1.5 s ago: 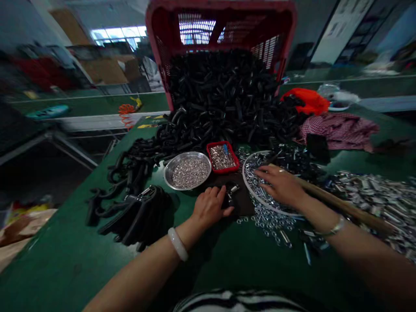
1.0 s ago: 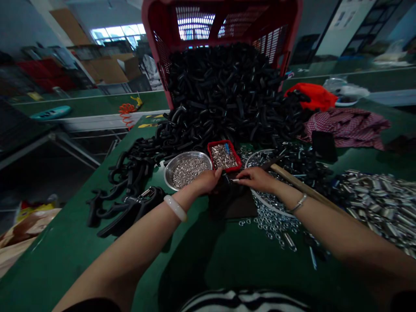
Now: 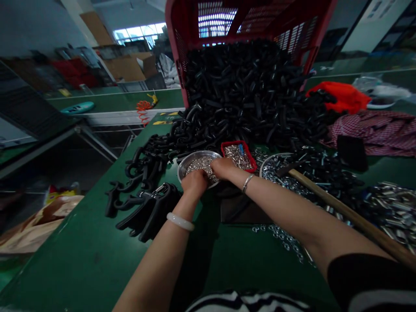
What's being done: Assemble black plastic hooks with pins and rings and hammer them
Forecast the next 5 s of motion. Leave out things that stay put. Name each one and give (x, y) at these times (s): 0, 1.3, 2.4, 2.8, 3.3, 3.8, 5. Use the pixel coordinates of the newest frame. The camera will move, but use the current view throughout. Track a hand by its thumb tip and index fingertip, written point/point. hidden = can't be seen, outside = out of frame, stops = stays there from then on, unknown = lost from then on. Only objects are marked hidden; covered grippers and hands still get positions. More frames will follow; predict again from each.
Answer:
black plastic hook with metal fitting: (239, 206) (239, 206) (244, 194) stops
left hand: (206, 176)/(206, 175) (208, 174)/(207, 172) (240, 188)/(241, 186) (239, 188)/(240, 185) (239, 187)/(240, 185) (239, 187)/(237, 185) (237, 185)/(235, 185)

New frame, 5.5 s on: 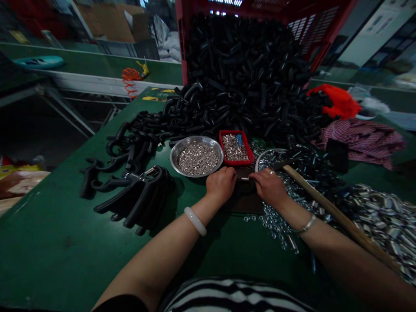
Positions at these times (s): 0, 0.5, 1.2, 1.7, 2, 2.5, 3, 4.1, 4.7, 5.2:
black plastic hook with metal fitting: (242, 185) (243, 187) (244, 192) (235, 183) (234, 183) (242, 186) (247, 189) stops
wooden-handled hammer: (328, 205) (328, 205) (328, 205) (328, 205) (328, 205) (328, 205) (328, 205) (328, 205) (331, 208) (310, 219)
left hand: (235, 176)/(233, 175) (237, 174)/(236, 173) (245, 170)/(245, 172) (230, 177)/(230, 173) (229, 179)/(230, 175) (236, 181)/(249, 165) (241, 187)/(260, 179) (236, 187)/(255, 177) (243, 194)/(245, 185) (237, 198)/(243, 184)
right hand: (256, 179)/(248, 177) (255, 176)/(249, 171) (247, 171)/(244, 170) (242, 183)/(241, 183) (243, 185)/(239, 184) (251, 198)/(246, 186) (255, 200)/(246, 189) (254, 200)/(246, 188) (324, 212)/(326, 209) (321, 238)/(311, 213)

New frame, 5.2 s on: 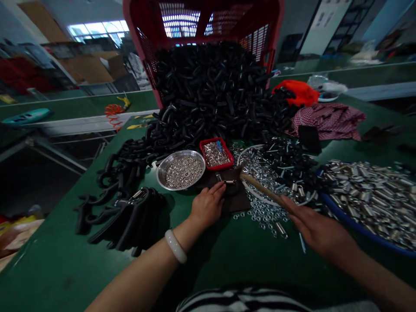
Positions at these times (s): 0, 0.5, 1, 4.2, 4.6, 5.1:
wooden-handled hammer: (285, 203) (285, 197) (286, 190) hidden hidden hidden
bunch of assembled black hooks: (130, 219) (130, 219) (130, 219) (99, 266) outside hidden
left hand: (221, 200)/(225, 186) (219, 196)/(222, 183) (219, 196)/(222, 182) (123, 288)/(72, 250) unknown

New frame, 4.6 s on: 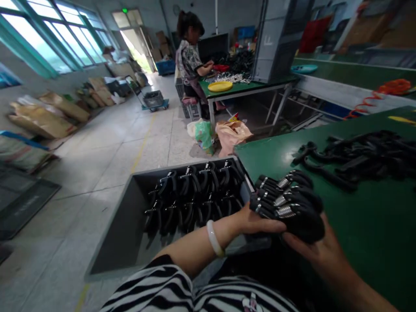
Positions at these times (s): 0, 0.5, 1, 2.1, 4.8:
bunch of assembled black hooks: (288, 205) (136, 196) (147, 183) (147, 179) hidden
left hand: (290, 228)/(295, 207) (129, 198)/(143, 198) (146, 180)/(156, 190) unknown
right hand: (281, 226)/(293, 193) (226, 206)/(225, 197) (241, 208)/(236, 201) (241, 218)/(235, 207) unknown

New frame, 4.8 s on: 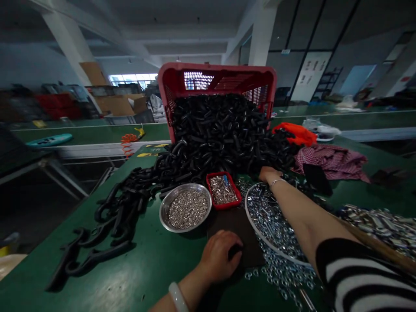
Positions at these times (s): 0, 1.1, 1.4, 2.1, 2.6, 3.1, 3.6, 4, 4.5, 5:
black plastic hook: hidden (242, 231) (246, 222) (245, 223) (249, 225) (276, 227) (274, 232) (287, 242) (286, 279) (288, 275)
small shiny metal sleeve: hidden hidden hidden hidden hidden hidden hidden (330, 262) (314, 310) (331, 274)
left hand: (238, 255)/(243, 246) (243, 217)/(239, 217) (256, 227)/(251, 223) (254, 231)/(250, 228) (257, 231)/(254, 228) (289, 235)/(283, 231) (276, 240)/(274, 237) (283, 248)/(284, 245) (279, 277)/(283, 273) (282, 271)/(282, 266)
right hand: (258, 178)/(263, 174) (262, 239)/(250, 218) unknown

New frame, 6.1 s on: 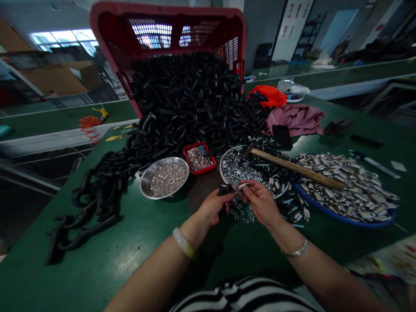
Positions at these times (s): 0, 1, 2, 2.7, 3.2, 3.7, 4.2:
black plastic hook: (224, 194) (222, 195) (220, 221) (220, 205) (224, 196) (215, 202) (209, 195)
small shiny metal sleeve: (242, 185) (242, 186) (229, 191) (221, 184) (224, 180) hidden hidden
left hand: (238, 194)/(232, 193) (235, 193)/(231, 193) (232, 207)/(234, 208) (220, 185)/(226, 192) (221, 178)/(228, 186) (215, 179)/(221, 184) (206, 176)/(214, 182)
right hand: (243, 187)/(241, 182) (242, 187)/(241, 182) (232, 193)/(224, 190) (241, 166)/(241, 169) (228, 185)/(225, 181) (241, 165)/(236, 166) (218, 179)/(213, 171)

